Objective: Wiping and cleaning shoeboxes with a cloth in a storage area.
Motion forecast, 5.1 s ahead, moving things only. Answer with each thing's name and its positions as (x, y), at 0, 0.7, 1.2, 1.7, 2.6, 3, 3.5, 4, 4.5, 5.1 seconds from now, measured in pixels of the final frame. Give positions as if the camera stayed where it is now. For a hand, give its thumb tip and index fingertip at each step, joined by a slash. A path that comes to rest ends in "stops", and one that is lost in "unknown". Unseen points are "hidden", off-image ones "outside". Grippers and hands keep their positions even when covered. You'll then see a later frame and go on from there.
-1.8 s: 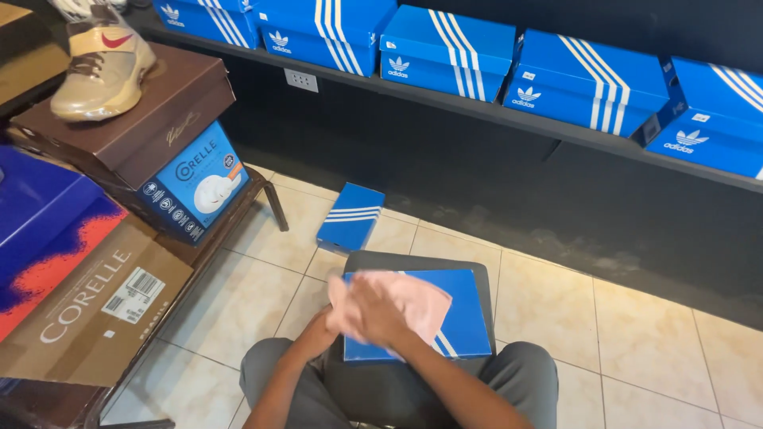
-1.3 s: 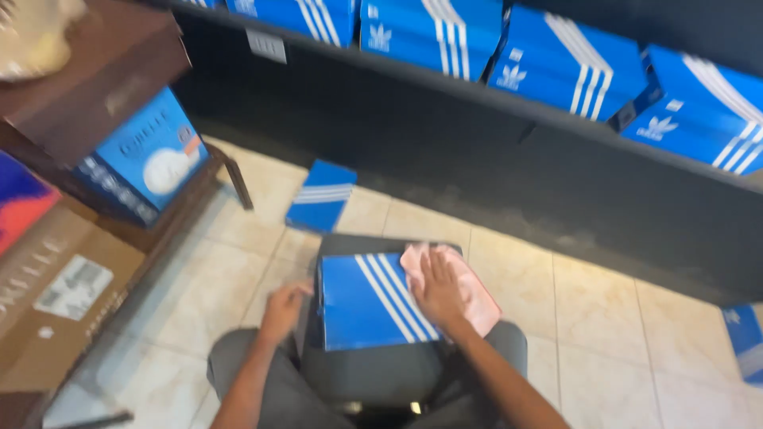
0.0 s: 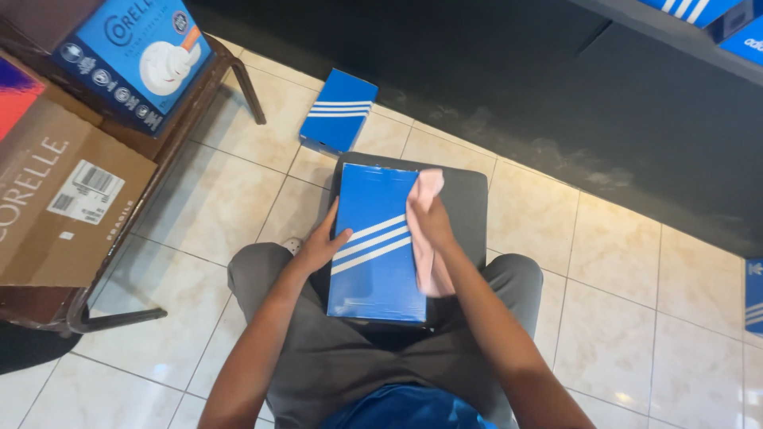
pink cleaning cloth: (429, 231) (380, 266) (404, 191) (417, 199) (378, 250) (383, 233) (393, 264) (373, 266) (409, 214) (391, 276)
left hand: (357, 225)/(343, 193) (322, 204)/(318, 183) (305, 204)/(312, 192) (307, 204)/(316, 192) (317, 212)/(320, 205) (315, 211)/(321, 201) (328, 213)/(332, 206) (313, 210)/(326, 206) (349, 225)/(337, 212) (342, 224)/(339, 223)
right hand: (409, 194)/(426, 193) (349, 285)/(336, 251) (358, 187)/(368, 156) (374, 204)/(385, 171) (351, 241)/(346, 228) (347, 233)/(343, 199) (373, 278)/(369, 240) (338, 267)/(330, 230) (402, 180)/(429, 161) (369, 296)/(361, 264)

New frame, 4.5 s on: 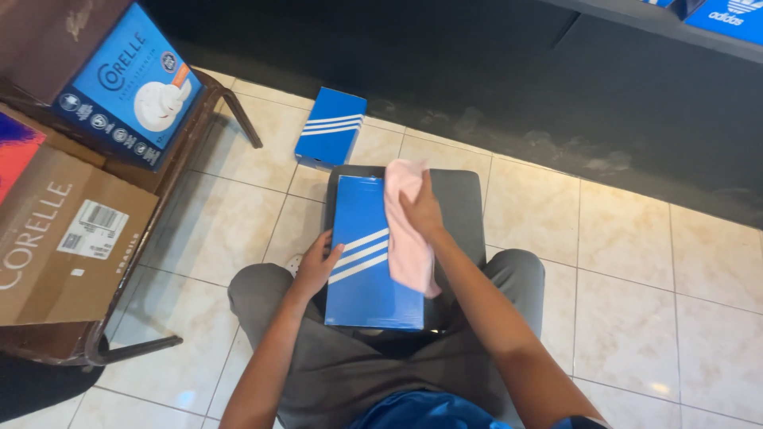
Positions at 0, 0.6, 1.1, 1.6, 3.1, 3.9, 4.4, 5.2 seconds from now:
blue Adidas shoebox with white stripes: (376, 253) (382, 255) (387, 258) (382, 257) (397, 287) (403, 286) (405, 284) (410, 270)
pink cleaning cloth: (409, 226) (394, 290) (379, 296) (397, 236) (443, 255) (426, 287) (403, 298) (391, 307)
left hand: (347, 244)/(335, 231) (341, 243)/(339, 241) (300, 237)/(319, 232) (312, 232)/(331, 232) (374, 273)/(375, 252) (346, 243)/(358, 241) (348, 244)/(356, 242) (349, 236)/(361, 240)
right hand: (399, 194)/(425, 171) (374, 313)/(363, 282) (342, 326)/(323, 299) (368, 228)/(364, 201) (410, 187)/(417, 206) (392, 296)/(376, 292) (373, 282)/(352, 277) (351, 334)/(334, 294)

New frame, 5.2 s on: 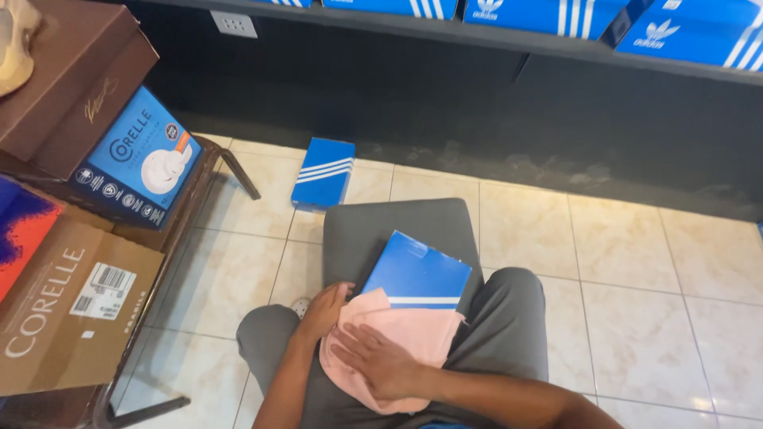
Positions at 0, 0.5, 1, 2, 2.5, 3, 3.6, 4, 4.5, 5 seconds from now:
blue Adidas shoebox with white stripes: (405, 310) (402, 330) (420, 333) (413, 338) (400, 302) (392, 282) (389, 284) stops
pink cleaning cloth: (391, 349) (421, 274) (418, 296) (463, 314) (452, 285) (434, 321) (429, 262) (422, 344) (418, 260) (421, 353)
left hand: (343, 284)/(355, 287) (337, 287)/(351, 292) (328, 283)/(348, 285) (358, 292)/(363, 290) (352, 287)/(359, 287) (345, 285)/(350, 283) (343, 287)/(349, 287) (336, 285)/(343, 286) (347, 285)/(343, 286) (347, 283)/(345, 280)
right hand: (354, 382)/(334, 343) (372, 263)/(388, 256) (358, 312)/(380, 307) (436, 326)/(430, 299) (431, 280)/(435, 253) (427, 304)/(435, 292) (423, 238)/(431, 242) (419, 321)/(424, 307) (408, 229)/(416, 227) (422, 344)/(432, 333)

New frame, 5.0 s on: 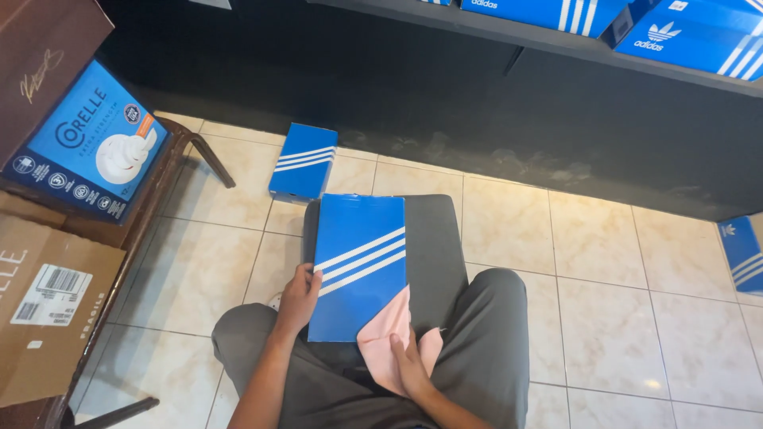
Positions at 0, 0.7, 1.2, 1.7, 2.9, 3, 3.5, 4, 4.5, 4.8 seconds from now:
blue Adidas shoebox with white stripes: (359, 269) (340, 247) (336, 243) (346, 247) (347, 248) (349, 245) (367, 250) (371, 255) stops
pink cleaning cloth: (395, 342) (390, 287) (395, 282) (408, 267) (396, 270) (393, 269) (382, 251) (345, 260) (328, 260) (358, 233)
left hand: (319, 272)/(316, 268) (325, 275)/(327, 282) (281, 244)/(258, 238) (258, 247)/(263, 258) (291, 257)/(273, 247) (290, 257)/(274, 247) (298, 270)/(297, 285) (291, 266)/(298, 277) (276, 266)/(289, 270) (280, 267)/(298, 278)
right hand: (396, 334)/(407, 321) (369, 282)/(398, 276) (380, 277)/(406, 267) (396, 261)/(418, 253) (384, 310)/(392, 274) (378, 308)/(382, 274) (349, 266)/(351, 236) (321, 281)/(309, 253) (301, 288)/(287, 265) (322, 242)/(312, 216)

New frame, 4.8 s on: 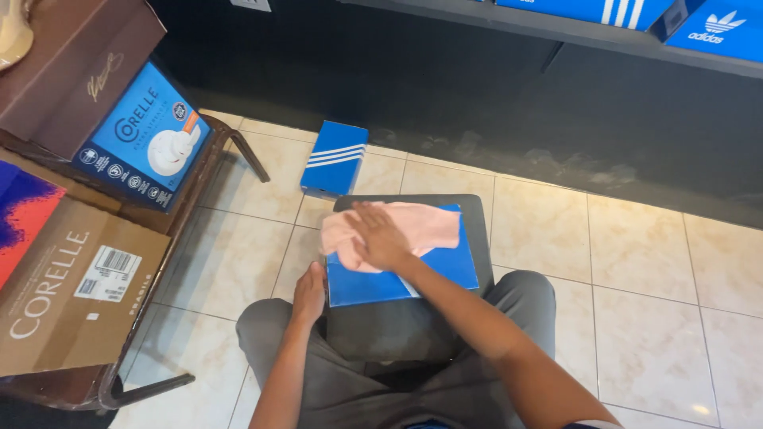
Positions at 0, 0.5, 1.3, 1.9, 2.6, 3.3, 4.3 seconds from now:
blue Adidas shoebox with white stripes: (399, 256) (397, 258) (395, 271) (398, 275) (391, 299) (359, 310) (366, 305)
pink cleaning cloth: (387, 234) (445, 237) (458, 253) (444, 293) (387, 367) (297, 305) (281, 363)
left hand: (311, 262)/(327, 274) (325, 262)/(331, 274) (374, 347)/(368, 335) (360, 307)/(341, 283) (341, 356)/(334, 304) (266, 368)/(257, 336) (261, 348)/(265, 319)
right hand: (352, 240)/(343, 215) (438, 233)/(445, 209) (460, 243)/(476, 236) (434, 313)/(426, 312) (381, 366)/(364, 351) (261, 342)/(243, 319) (307, 334)/(257, 391)

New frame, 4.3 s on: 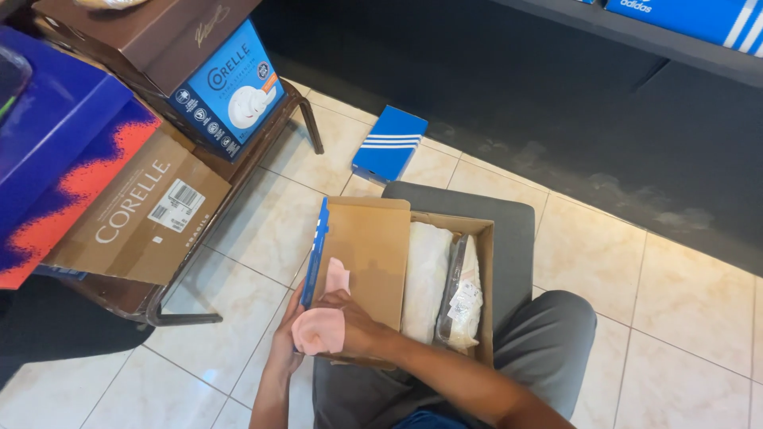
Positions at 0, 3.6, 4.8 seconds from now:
pink cleaning cloth: (324, 318) (335, 244) (338, 225)
right hand: (351, 298)/(300, 337) (320, 282)/(320, 238) (327, 259)/(319, 210)

